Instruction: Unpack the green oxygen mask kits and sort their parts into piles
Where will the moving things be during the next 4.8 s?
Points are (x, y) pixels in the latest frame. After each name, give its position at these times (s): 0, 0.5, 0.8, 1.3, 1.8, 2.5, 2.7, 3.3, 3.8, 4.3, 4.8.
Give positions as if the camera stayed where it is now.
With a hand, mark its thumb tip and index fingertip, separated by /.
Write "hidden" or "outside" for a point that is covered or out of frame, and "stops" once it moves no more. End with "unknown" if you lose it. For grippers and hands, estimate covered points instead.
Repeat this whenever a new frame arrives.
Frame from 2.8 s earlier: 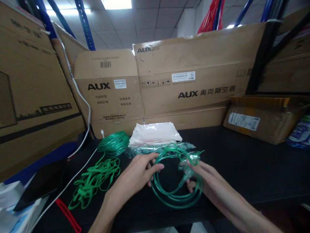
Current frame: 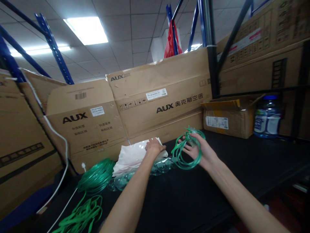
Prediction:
green oxygen mask with coiled tubing: (187, 149) (187, 148) (186, 148) (185, 151) (171, 190) (167, 196) (169, 197) (175, 212) (174, 221) (173, 211) (176, 206)
white and clear packaging pouch: (139, 153) (139, 153) (138, 150) (137, 147) (133, 162) (135, 158) (141, 162) (149, 176) (147, 177) (148, 175) (147, 173)
left hand: (161, 144)/(156, 140) (159, 148)/(156, 145) (154, 145)/(151, 142) (145, 144)/(143, 146) (148, 161)/(152, 160) (154, 171)/(161, 163) (162, 183)/(171, 176) (167, 197)/(177, 197) (168, 205)/(174, 188) (174, 207)/(184, 192) (175, 206)/(182, 191)
right hand: (188, 135)/(188, 134) (188, 134)/(187, 134) (187, 134)/(186, 133) (181, 134)/(179, 134) (160, 161)/(154, 165) (158, 176)/(157, 173) (159, 179)/(158, 177) (165, 185)/(161, 184) (175, 199)/(168, 196) (171, 209)/(165, 194) (174, 197)/(170, 186)

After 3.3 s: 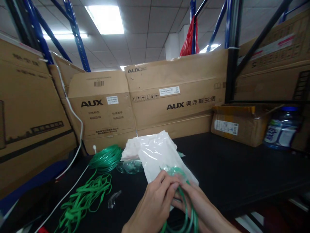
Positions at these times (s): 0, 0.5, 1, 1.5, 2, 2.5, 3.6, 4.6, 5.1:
green oxygen mask with coiled tubing: (180, 196) (180, 203) (180, 195) (182, 192) (180, 193) (180, 180) (187, 160) (210, 145) (205, 137)
white and clear packaging pouch: (165, 160) (162, 161) (165, 159) (164, 157) (165, 163) (164, 162) (201, 164) (217, 150) (212, 142)
left hand: (174, 183)/(183, 185) (172, 191)/(180, 178) (181, 192)/(190, 181) (181, 191)/(189, 180) (180, 189)/(186, 179) (181, 190)/(187, 175) (228, 195)/(233, 183) (189, 198)/(196, 201) (180, 195)/(187, 196)
right hand: (173, 173)/(168, 172) (183, 185)/(175, 182) (179, 191)/(172, 181) (182, 184)/(176, 176) (178, 195)/(172, 185) (185, 186)/(180, 184) (205, 171)/(200, 169) (216, 134)/(215, 130) (205, 141)/(204, 135)

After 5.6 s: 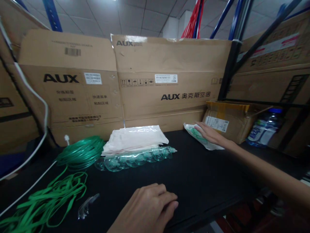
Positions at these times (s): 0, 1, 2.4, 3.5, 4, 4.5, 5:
clear green mask shell: (167, 153) (169, 151) (175, 168) (148, 189) (149, 184) (145, 171) (144, 170)
metal nose clip: hidden hidden hidden (116, 191) (122, 190) (129, 173) (131, 172)
left hand: (174, 201)/(180, 198) (137, 169)/(142, 165) (150, 163)/(152, 155) (118, 180)/(121, 183) (126, 196)/(129, 196) (131, 175)/(132, 177) (133, 174)/(130, 176)
right hand: (196, 126)/(194, 122) (169, 154)/(165, 142) (177, 167)/(171, 161) (150, 196)/(141, 184) (144, 192)/(147, 177) (139, 172)/(138, 167) (139, 171)/(138, 165)

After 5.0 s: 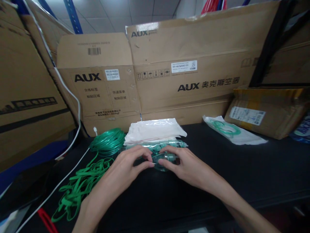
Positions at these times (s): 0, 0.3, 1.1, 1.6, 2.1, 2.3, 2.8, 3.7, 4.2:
clear green mask shell: (164, 161) (165, 164) (162, 166) (162, 164) (161, 155) (159, 149) (162, 145) (165, 152) (165, 154)
metal nose clip: (152, 161) (151, 164) (152, 165) (153, 164) (151, 153) (152, 147) (157, 145) (160, 149) (159, 152)
left hand: (154, 162)/(152, 165) (155, 166)/(155, 163) (154, 170)/(156, 161) (155, 167)/(156, 158) (153, 156)/(150, 149) (154, 149)/(151, 151) (156, 148)/(155, 150) (156, 153)/(158, 153) (157, 153)/(159, 156)
right hand: (159, 161)/(158, 156) (157, 164)/(157, 161) (157, 170)/(154, 166) (157, 166)/(155, 163) (159, 163)/(155, 154) (161, 156)/(155, 150) (163, 144)/(159, 134) (164, 151)/(163, 150) (164, 154)/(162, 154)

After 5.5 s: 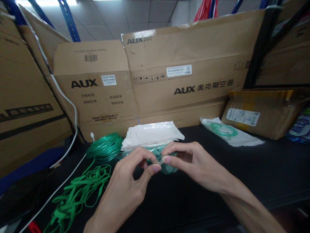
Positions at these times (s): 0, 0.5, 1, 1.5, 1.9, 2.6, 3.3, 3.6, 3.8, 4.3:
clear green mask shell: (166, 162) (164, 165) (162, 166) (160, 168) (159, 172) (155, 159) (152, 153) (154, 152) (152, 154) (154, 155)
metal nose clip: (160, 162) (160, 169) (160, 175) (160, 179) (159, 182) (154, 171) (149, 154) (148, 154) (147, 156) (149, 154)
left hand: (157, 163)/(156, 168) (153, 170)/(157, 176) (154, 172)/(158, 180) (149, 168)/(158, 177) (147, 169)/(157, 180) (151, 169)/(153, 170) (152, 156)/(154, 158) (146, 152)/(146, 166) (146, 151)/(149, 165) (149, 153)/(155, 157)
right hand: (161, 162)/(162, 166) (160, 181)/(162, 176) (161, 187)/(161, 179) (162, 178)/(160, 186) (161, 177)/(159, 190) (158, 168)/(150, 153) (154, 161)/(142, 148) (152, 160)/(145, 146) (153, 161)/(145, 148) (152, 160)/(144, 145)

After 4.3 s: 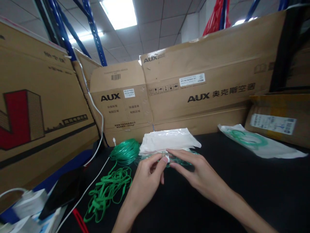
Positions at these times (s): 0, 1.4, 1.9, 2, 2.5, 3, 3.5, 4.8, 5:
clear green mask shell: (172, 159) (169, 164) (169, 165) (169, 164) (195, 146) (198, 170) (200, 165) (199, 154) (199, 156)
metal nose clip: (168, 159) (163, 165) (163, 166) (163, 165) (188, 146) (192, 170) (194, 165) (192, 148) (192, 149)
green elastic strap: hidden (109, 179) (102, 157) (101, 143) (166, 181) (184, 195) (188, 193) (183, 182) (183, 181)
left hand: (168, 157)/(173, 162) (109, 181)/(112, 183) (103, 153)/(102, 152) (99, 143)/(98, 141) (163, 173)/(166, 173) (183, 186)/(184, 189) (186, 180)/(181, 191) (191, 169)/(193, 167) (189, 166)/(192, 163)
right hand: (170, 164)/(163, 150) (168, 171)/(163, 160) (168, 171)/(163, 160) (168, 171)/(163, 160) (194, 149)/(189, 140) (199, 173)/(195, 161) (201, 168)/(196, 159) (197, 151)/(195, 157) (197, 152)/(194, 159)

